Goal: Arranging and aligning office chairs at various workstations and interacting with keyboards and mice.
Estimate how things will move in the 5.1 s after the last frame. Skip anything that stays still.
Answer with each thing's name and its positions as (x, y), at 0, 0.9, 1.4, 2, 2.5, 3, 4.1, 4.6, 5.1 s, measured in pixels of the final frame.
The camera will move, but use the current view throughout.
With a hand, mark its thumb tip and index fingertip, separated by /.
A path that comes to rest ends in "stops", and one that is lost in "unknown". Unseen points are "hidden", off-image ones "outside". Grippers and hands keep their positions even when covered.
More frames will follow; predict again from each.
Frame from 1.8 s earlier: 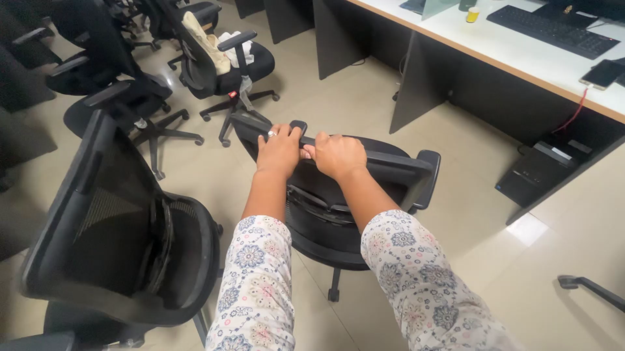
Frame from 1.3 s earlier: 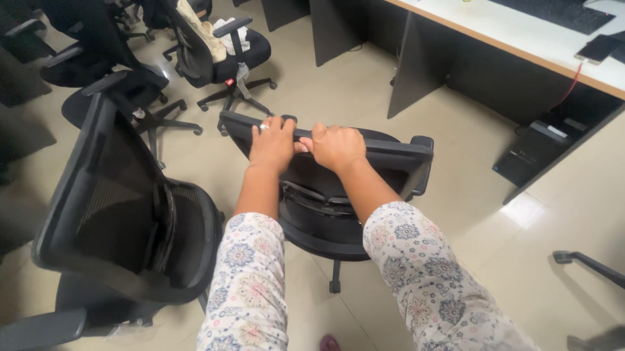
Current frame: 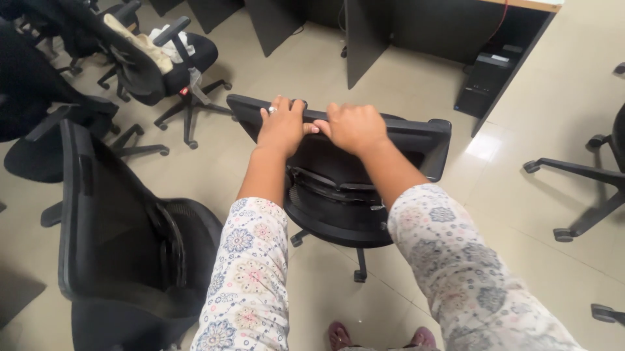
black mesh-back office chair: (342, 175) (387, 153) (400, 133) (392, 98) (378, 77) (364, 61) (389, 43) (392, 31) (404, 23)
left hand: (318, 130)/(302, 107) (379, 93)/(365, 75) (400, 61)/(385, 43) (388, 19)/(377, 9) outside outside outside outside outside
right hand: (317, 122)/(339, 117) (384, 86)/(409, 87) (405, 57)/(428, 57) (390, 17)/(412, 19) outside outside outside outside outside

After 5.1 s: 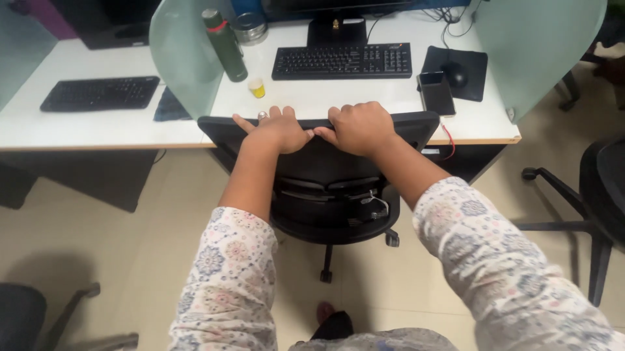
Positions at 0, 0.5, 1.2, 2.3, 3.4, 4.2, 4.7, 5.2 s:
black mesh-back office chair: (324, 180) (331, 167) (342, 187) stops
black wired mouse: (455, 74) (455, 74) (455, 74) (455, 74) (455, 74) (455, 63) (465, 68) (465, 64)
left hand: (314, 130)/(287, 114) (332, 96)/(310, 116) (335, 68)/(323, 41) (306, 75)/(283, 56) (290, 58)/(266, 61) (400, 69)/(393, 43) (454, 80)/(439, 75) (455, 77)/(442, 74)
right hand: (318, 130)/(344, 123) (344, 83)/(358, 98) (352, 68)/(354, 49) (357, 68)/(366, 45) (373, 51)/(395, 42) (447, 67)/(459, 56) (452, 78)/(468, 73) (450, 68)/(463, 64)

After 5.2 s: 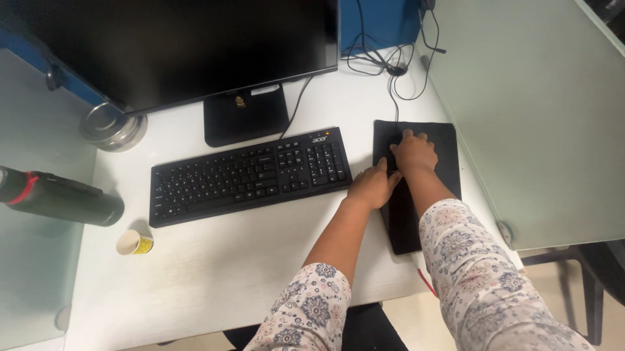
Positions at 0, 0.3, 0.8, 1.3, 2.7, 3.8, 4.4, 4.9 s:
black wired mouse: (410, 152) (410, 150) (389, 152) (389, 152) hidden hidden hidden hidden
green bottle with red band: (57, 197) (57, 197) (57, 197) (89, 196) (91, 166) (76, 143) (73, 149) (73, 149)
left hand: (399, 174)/(382, 159) (395, 169)/(381, 154) (247, 155)/(226, 134) (48, 190)/outside (51, 192)/(10, 154) (46, 176)/(2, 141) outside outside
right hand: (390, 147)/(407, 136) (387, 138)/(406, 118) (264, 134)/(268, 107) (34, 188)/(6, 142) (36, 172)/(21, 155) (45, 170)/outside outside outside

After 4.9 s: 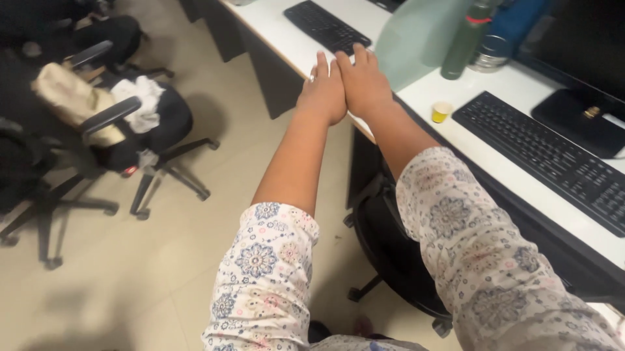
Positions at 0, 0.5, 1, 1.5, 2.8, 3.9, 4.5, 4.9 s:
left hand: (335, 90)/(332, 57) (255, 192)/(245, 149) (151, 270)/(127, 230) outside outside outside outside outside
right hand: (343, 80)/(339, 53) (264, 173)/(257, 148) (162, 250)/(146, 220) outside/(22, 348) outside outside outside outside

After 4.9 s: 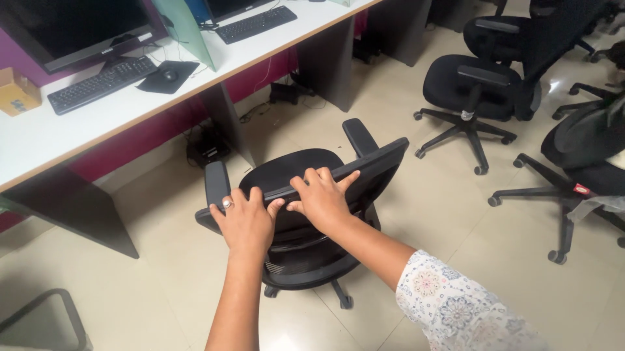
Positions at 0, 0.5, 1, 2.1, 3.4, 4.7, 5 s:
black mesh-back office chair: (303, 222) (286, 236) (251, 249) (183, 232) (144, 188) (141, 172) (139, 172)
left hand: (281, 200)/(255, 198) (261, 213)/(228, 221) (200, 234)/(173, 237) (70, 221)/(50, 220) (52, 163)/(13, 153) (50, 145)/(11, 139) (50, 143)/(11, 138)
right hand: (291, 209)/(296, 184) (270, 229)/(273, 204) (215, 243)/(220, 219) (152, 194)/(160, 170) (104, 133)/(113, 114) (93, 113)/(102, 91) (93, 110)/(102, 89)

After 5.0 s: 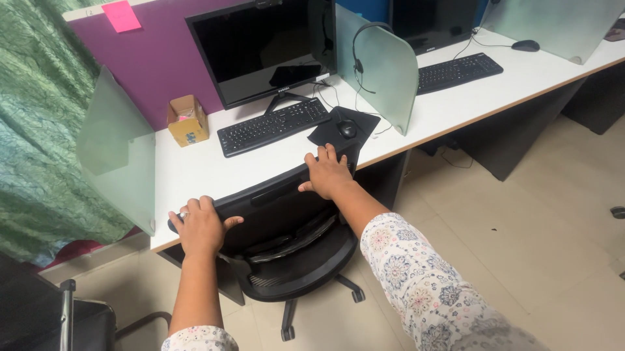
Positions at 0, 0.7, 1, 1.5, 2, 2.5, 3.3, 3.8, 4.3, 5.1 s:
black mesh-back office chair: (285, 229) (281, 225) (282, 225) (282, 215) (271, 203) (271, 203) (271, 203) hidden hidden hidden
left hand: (242, 220)/(205, 207) (238, 214)/(204, 201) (241, 208)/(206, 194) (235, 205)/(200, 191) (296, 224)/(273, 189) (354, 270)/(338, 228) outside outside outside outside
right hand: (299, 190)/(310, 160) (295, 184)/(307, 154) (297, 183)/(309, 151) (292, 180)/(299, 144) (304, 221)/(303, 187) (396, 284)/(403, 244) outside outside outside outside

